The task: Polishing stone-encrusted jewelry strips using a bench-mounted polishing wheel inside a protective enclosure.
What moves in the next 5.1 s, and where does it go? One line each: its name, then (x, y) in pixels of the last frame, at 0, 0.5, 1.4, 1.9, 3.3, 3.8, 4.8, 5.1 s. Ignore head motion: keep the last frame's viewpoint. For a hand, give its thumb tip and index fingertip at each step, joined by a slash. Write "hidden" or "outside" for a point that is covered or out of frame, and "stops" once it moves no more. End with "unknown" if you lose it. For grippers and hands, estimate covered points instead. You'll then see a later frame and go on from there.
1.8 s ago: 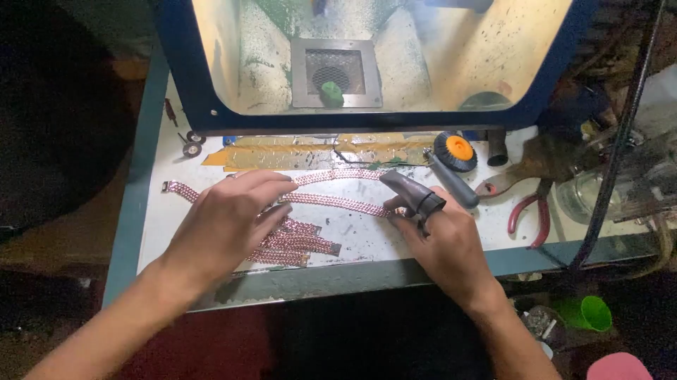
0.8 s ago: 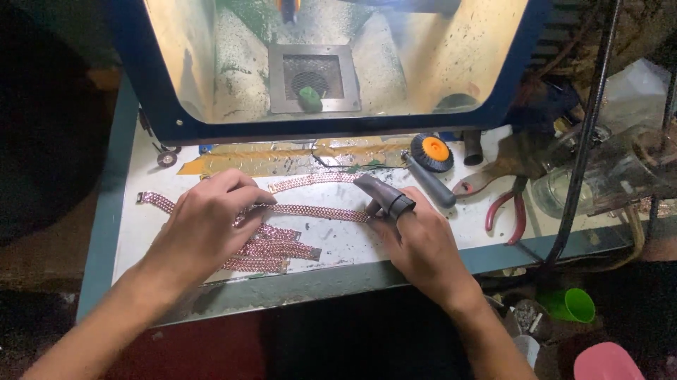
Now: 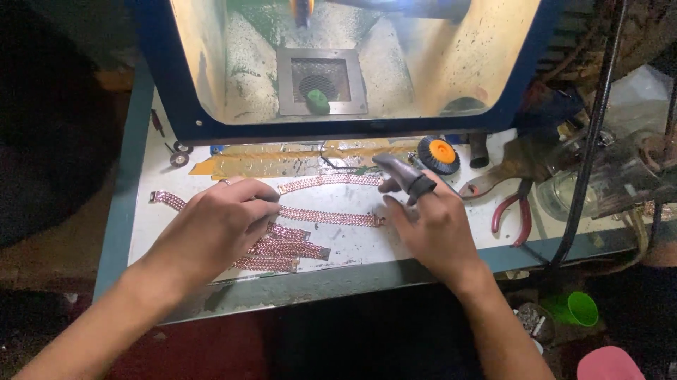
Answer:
rose-gold link bracelet: (331, 178) (332, 181) (324, 159) (329, 154) (316, 136) (316, 133) (312, 106) (305, 91)
green polishing compound lump: (317, 101) (317, 101) (317, 101) (317, 101) (308, 39) (317, 39) hidden hidden
left hand: (270, 229)/(281, 210) (284, 194)/(281, 189) (285, 144)/(284, 142) (293, 112)/(300, 105) (301, 100)/(297, 87) (304, 95)/(295, 84) (300, 63)/(293, 52) (296, 51)/(288, 39)
right hand: (382, 206)/(385, 173) (385, 192)/(394, 182) (371, 168)/(377, 165) (321, 111)/(331, 98) (292, 48)/(324, 11) (301, 49)/(346, 22) (305, 63)/(300, 82) (289, 71)/(286, 73)

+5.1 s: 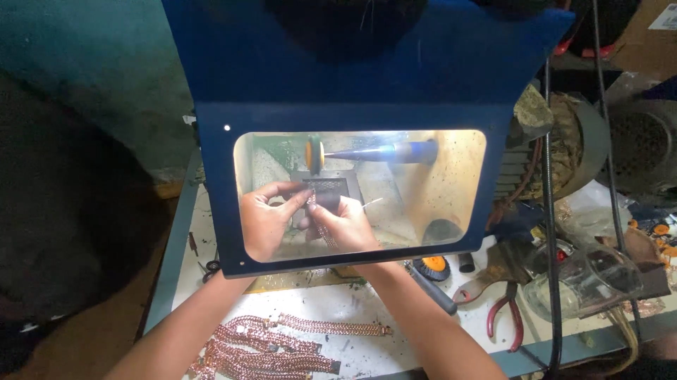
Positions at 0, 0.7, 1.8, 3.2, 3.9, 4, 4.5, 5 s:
rose-gold link bracelet: (316, 217) (314, 182) stops
left hand: (310, 191)/(304, 181) (309, 178)/(305, 164) (307, 178)/(302, 167) (310, 175)/(307, 165) (308, 177)/(304, 167) stops
right hand: (305, 205)/(302, 205) (308, 178)/(304, 182) (311, 185)/(303, 182) (309, 185)/(301, 181) (309, 187)/(304, 187) stops

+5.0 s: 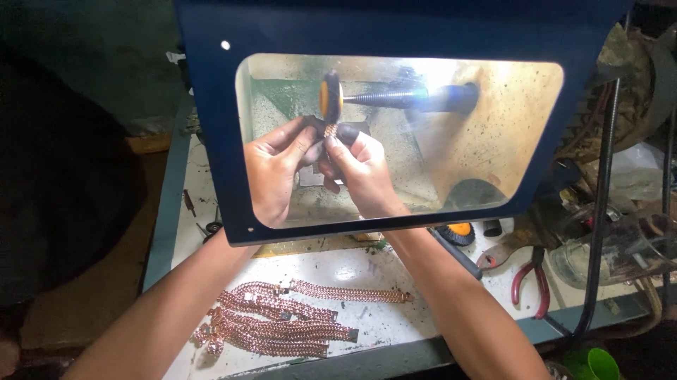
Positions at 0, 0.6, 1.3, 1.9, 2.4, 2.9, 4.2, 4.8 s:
left hand: (322, 127)/(313, 112) (328, 124)/(321, 110) (324, 126)/(317, 111) (322, 127)/(315, 111) (318, 125)/(310, 110) (315, 127)/(310, 112) (318, 131)/(308, 114) (320, 149)/(312, 125)
right hand: (325, 137)/(316, 140) (325, 135)/(313, 135) (323, 139)/(313, 139) (322, 132)/(314, 142) (326, 131)/(328, 149) (321, 133)/(327, 148) (325, 133)/(318, 138) (324, 152)/(319, 154)

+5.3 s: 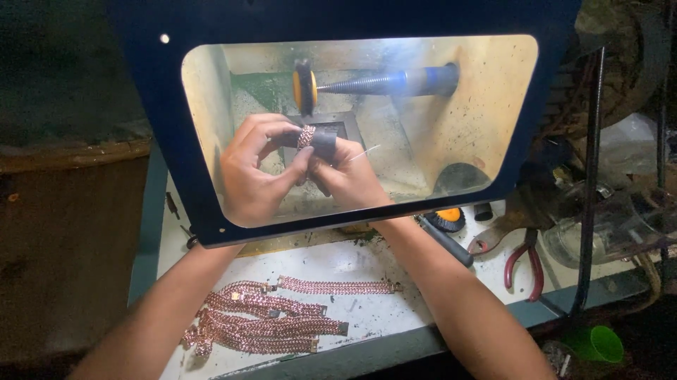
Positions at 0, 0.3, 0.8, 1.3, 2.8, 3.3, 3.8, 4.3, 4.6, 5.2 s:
rose-gold link bracelet: (306, 136) (296, 135) (306, 150) (310, 139) (306, 128) stops
left hand: (312, 144)/(297, 129) (301, 143)/(298, 126) (302, 151)/(312, 131) (299, 135)/(282, 112) (295, 119)/(292, 107) stops
right hand: (299, 152)/(298, 165) (307, 159)/(309, 164) (305, 161)/(299, 150) (309, 144)/(304, 144) (301, 137)/(296, 134) (303, 126)/(293, 129) (303, 127)/(293, 132) (300, 133)/(293, 132) stops

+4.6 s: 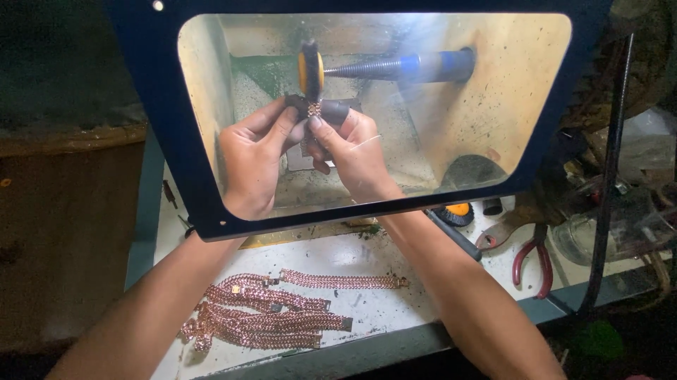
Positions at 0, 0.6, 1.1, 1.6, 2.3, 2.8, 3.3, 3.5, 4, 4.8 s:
left hand: (301, 103)/(294, 91) (300, 103)/(294, 92) (301, 104)/(294, 90) (300, 103)/(294, 89) (299, 103)/(293, 88) (295, 102)/(288, 89) (290, 103)/(285, 91) (292, 101)/(286, 87) (295, 106)/(286, 88) (292, 121)/(290, 99)

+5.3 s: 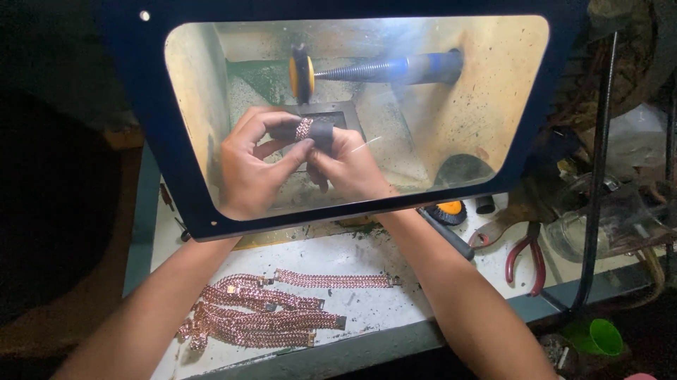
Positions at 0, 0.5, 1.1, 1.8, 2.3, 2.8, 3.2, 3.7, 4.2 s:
rose-gold link bracelet: (304, 129) (307, 138) (310, 143) (311, 152) (307, 113) stops
left hand: (311, 140)/(298, 116) (315, 147)/(310, 122) (312, 147)/(302, 130) (300, 132)/(292, 115) (295, 110)/(295, 96) (292, 109)/(287, 91) (292, 118)/(290, 95) stops
right hand: (296, 147)/(297, 158) (323, 128)/(319, 122) (310, 145)/(309, 130) (303, 159)/(307, 168) (301, 115)/(295, 118) (300, 116)/(292, 120) (302, 119)/(290, 114) stops

